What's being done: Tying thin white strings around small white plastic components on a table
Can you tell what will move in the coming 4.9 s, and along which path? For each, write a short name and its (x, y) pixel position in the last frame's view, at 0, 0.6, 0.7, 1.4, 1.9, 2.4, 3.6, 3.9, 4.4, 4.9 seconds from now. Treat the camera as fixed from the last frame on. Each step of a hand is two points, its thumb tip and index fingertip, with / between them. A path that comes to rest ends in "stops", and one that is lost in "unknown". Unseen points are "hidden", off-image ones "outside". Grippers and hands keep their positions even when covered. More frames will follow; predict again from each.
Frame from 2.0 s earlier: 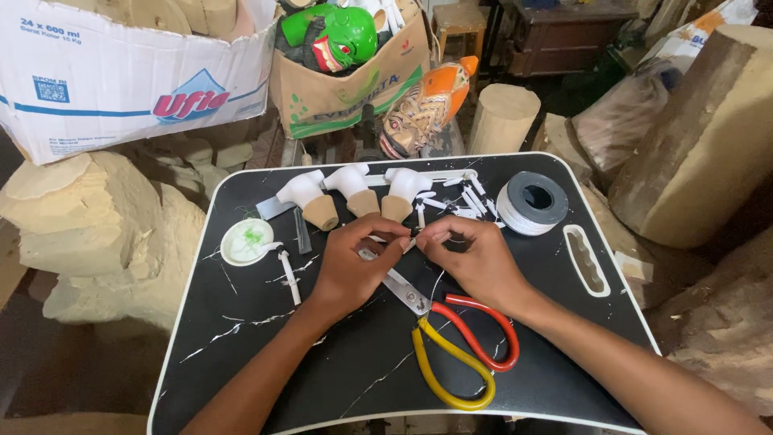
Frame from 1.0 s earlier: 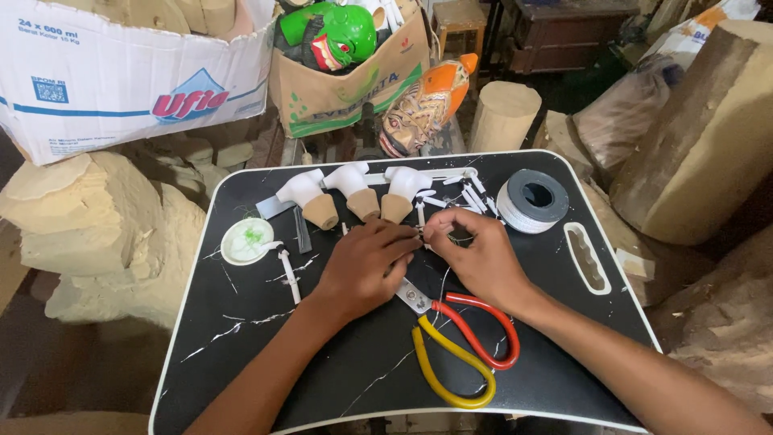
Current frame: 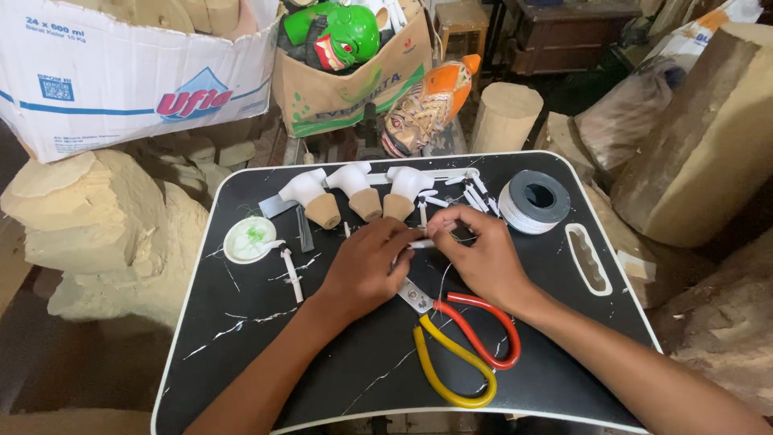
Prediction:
white stick-shaped puppet forearm: (422, 244) (405, 228) (405, 229) (418, 239) (418, 239) (413, 234) (414, 237) (415, 238) (416, 240) (399, 235)
left hand: (410, 251)/(419, 236) (393, 235)/(401, 222) (400, 237)/(402, 225) (426, 256)/(419, 224) (427, 260)/(419, 230) (419, 249)/(411, 222) (416, 247)/(414, 227) (420, 248)/(418, 227) (424, 250)/(418, 233) (403, 240)/(404, 228)

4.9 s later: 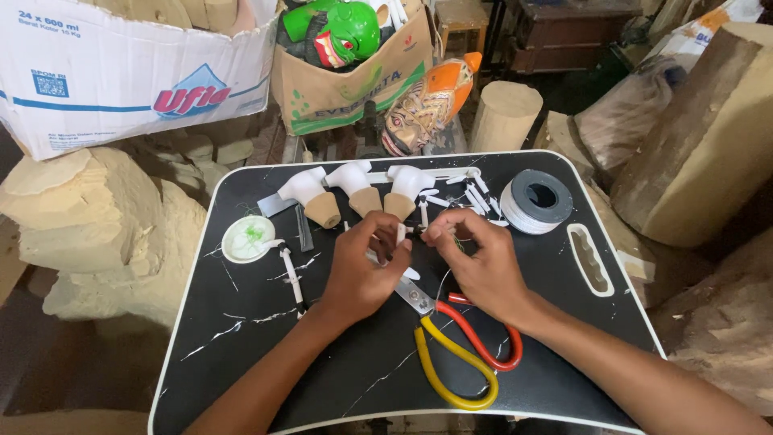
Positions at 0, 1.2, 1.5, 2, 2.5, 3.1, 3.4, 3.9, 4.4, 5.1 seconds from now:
white stick-shaped puppet forearm: (401, 234) (408, 242) (407, 244) (405, 247) (405, 245) (404, 245) (403, 247) (401, 247) (405, 250) (414, 238)
left hand: (405, 239)/(406, 228) (413, 241)/(413, 234) (411, 242)/(413, 238) (412, 242)/(411, 240) (410, 241)/(412, 237) (408, 240)/(412, 238) (409, 242)/(410, 242) (406, 242)/(409, 243) (408, 245)/(411, 245) (420, 246)/(416, 226)
right hand: (431, 228)/(429, 230) (426, 237)/(422, 236) (424, 241)/(419, 238) (426, 242)/(418, 238) (429, 242)/(418, 238) (427, 241)/(416, 240) (426, 241)/(416, 243) (427, 247)/(414, 242) (428, 252)/(416, 244) (438, 237)/(430, 232)

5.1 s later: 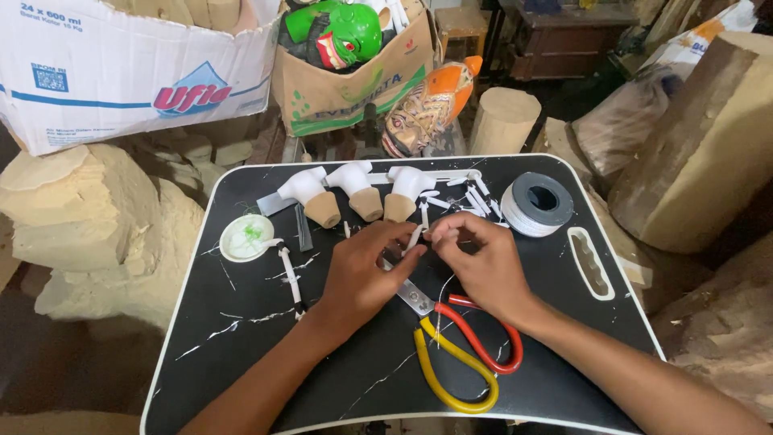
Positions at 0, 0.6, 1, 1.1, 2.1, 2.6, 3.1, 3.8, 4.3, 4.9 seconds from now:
thin white string: (444, 286) (443, 285) (443, 286) (441, 285) (438, 288) (436, 290) (439, 288) (438, 288) (433, 286) (424, 280)

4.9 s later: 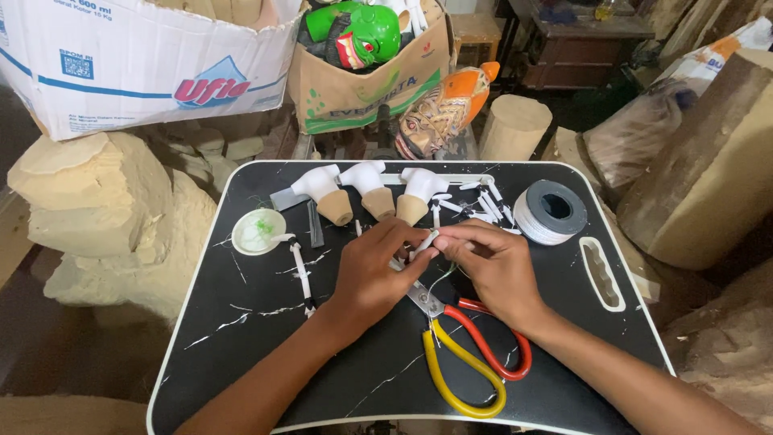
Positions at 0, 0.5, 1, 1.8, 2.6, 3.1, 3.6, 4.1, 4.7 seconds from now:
thin white string: (437, 282) (446, 283) (445, 286) (443, 285) (451, 286) stops
white stick-shaped puppet forearm: (425, 243) (435, 242) (432, 243) (431, 252) (442, 265) stops
left hand: (430, 249)/(427, 236) (427, 239)/(430, 235) (427, 241)/(431, 229) (421, 238)/(424, 236) (418, 235)/(423, 232) (426, 240)/(433, 234) stops

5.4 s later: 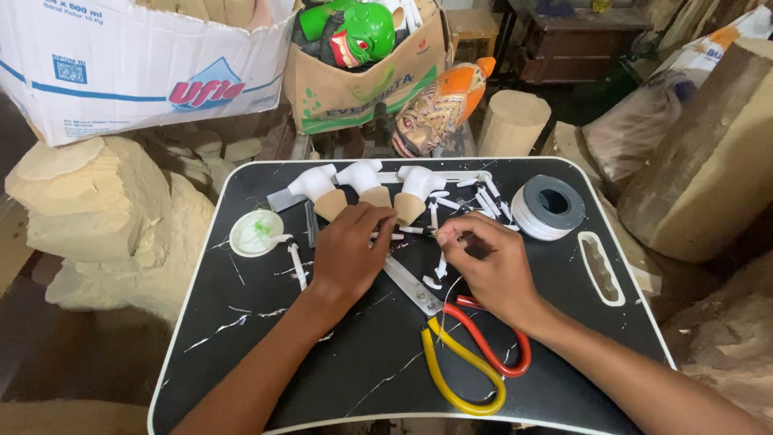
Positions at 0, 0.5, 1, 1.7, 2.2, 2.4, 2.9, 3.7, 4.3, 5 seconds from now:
white stick-shaped puppet forearm: (442, 262) (445, 256) (445, 259) (457, 248) (454, 254) (452, 255) (449, 261) (445, 273) stops
small white puppet hand piece: (431, 283) (434, 276) (432, 285) (441, 271) (437, 278) (438, 279) (435, 285) (435, 298) stops
short white stick piece: (412, 230) (412, 230) (412, 230) (418, 230) (422, 233) (423, 234) (410, 226) (414, 215) (421, 230) (431, 237)
short white stick piece: (393, 236) (393, 236) (394, 224) hidden hidden hidden hidden (381, 253) (386, 257) (392, 262)
left hand: (390, 216)/(393, 210) (380, 220)/(385, 217) (388, 226)/(395, 217) (413, 249)/(422, 240) (413, 251)/(417, 246) (414, 243)/(417, 236) (413, 227)/(409, 218) (410, 228)/(417, 215) (424, 234)/(428, 218) (430, 243)/(436, 225)
right hand: (439, 238)/(438, 235) (445, 231)/(444, 226) (446, 236)/(439, 227) (465, 221)/(460, 216) (457, 226)/(453, 220) (456, 227)/(452, 223) (448, 231)/(443, 228) (442, 241)/(437, 238) stops

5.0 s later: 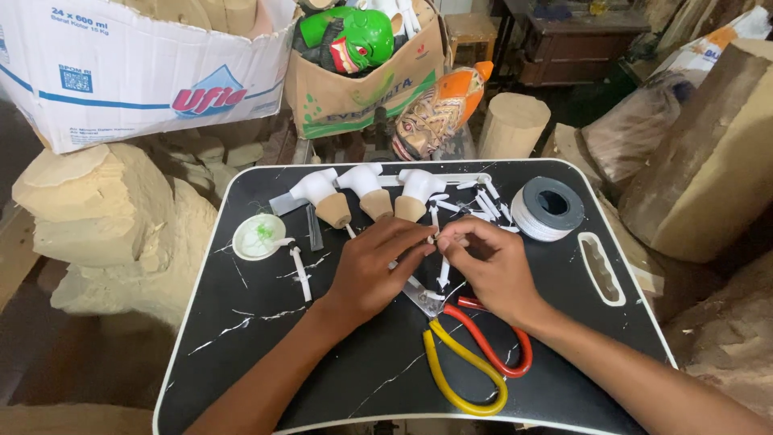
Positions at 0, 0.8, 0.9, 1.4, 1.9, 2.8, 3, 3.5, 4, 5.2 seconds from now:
thin white string: (455, 290) (455, 289) (455, 288) (453, 289) (452, 285) (455, 283) (446, 276) (436, 282) (454, 286) (433, 243)
white stick-shaped puppet forearm: (444, 272) (444, 273) (444, 272) (443, 271) (441, 268) (439, 263) (436, 263) (434, 252) stops
small white puppet hand piece: (435, 296) (435, 296) (435, 295) (434, 294) (435, 292) (433, 289) (427, 287) (422, 288) (433, 282) (433, 271)
short white stick piece: (393, 265) (393, 265) (394, 263) (394, 265) (383, 257) (382, 253) (381, 254) (380, 253) (387, 258) hidden
left hand: (429, 245)/(436, 228) (430, 249)/(438, 231) (428, 244)/(436, 224) (430, 248)/(436, 231) (424, 242)/(430, 226) (421, 236)/(426, 233) (421, 234)/(425, 231) (418, 232)/(421, 230) (423, 239)/(430, 239) (392, 217)/(396, 221)
right hand: (441, 242)/(436, 240) (439, 246)/(435, 238) (439, 246)/(435, 240) (440, 245)/(438, 240) (438, 245)/(433, 239) (436, 245)/(437, 222) (439, 244)/(438, 230) (429, 257)/(430, 224) (429, 256)/(429, 232) (434, 248)/(432, 231)

